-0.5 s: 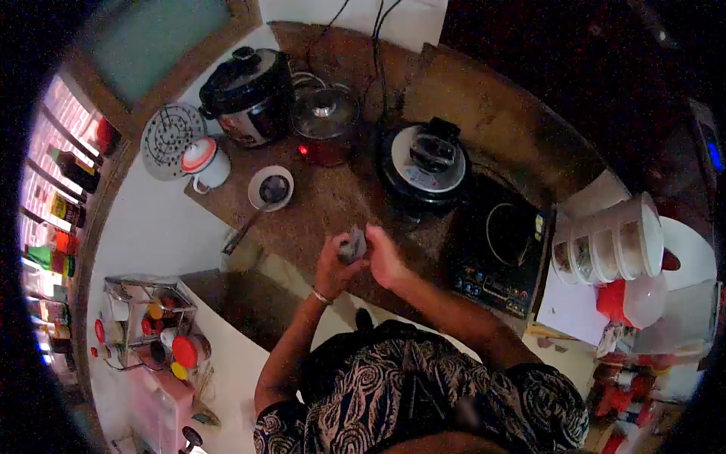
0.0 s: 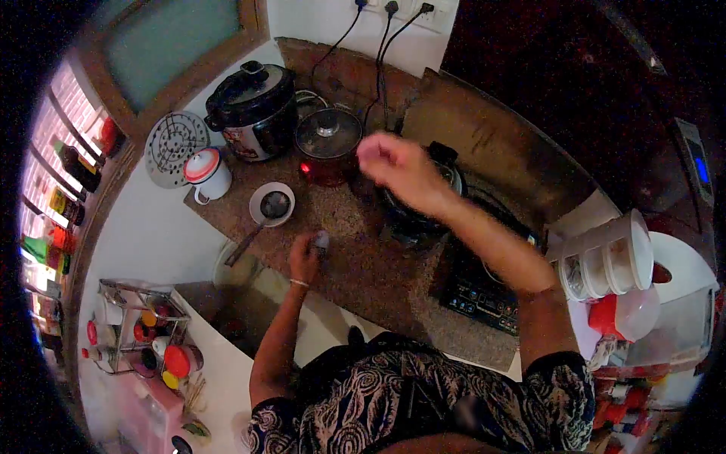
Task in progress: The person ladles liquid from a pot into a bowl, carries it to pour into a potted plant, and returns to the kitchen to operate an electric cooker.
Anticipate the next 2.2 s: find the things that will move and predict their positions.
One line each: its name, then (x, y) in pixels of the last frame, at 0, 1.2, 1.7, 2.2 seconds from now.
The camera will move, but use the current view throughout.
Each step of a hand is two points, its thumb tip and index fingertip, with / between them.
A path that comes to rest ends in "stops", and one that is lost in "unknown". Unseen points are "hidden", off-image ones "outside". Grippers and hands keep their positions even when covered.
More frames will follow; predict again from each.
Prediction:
small grey cloth: (321, 241) (300, 206) (301, 247) (302, 286)
left hand: (312, 249)/(315, 234) (293, 217)/(295, 205) unknown
right hand: (364, 166)/(360, 156) outside unknown

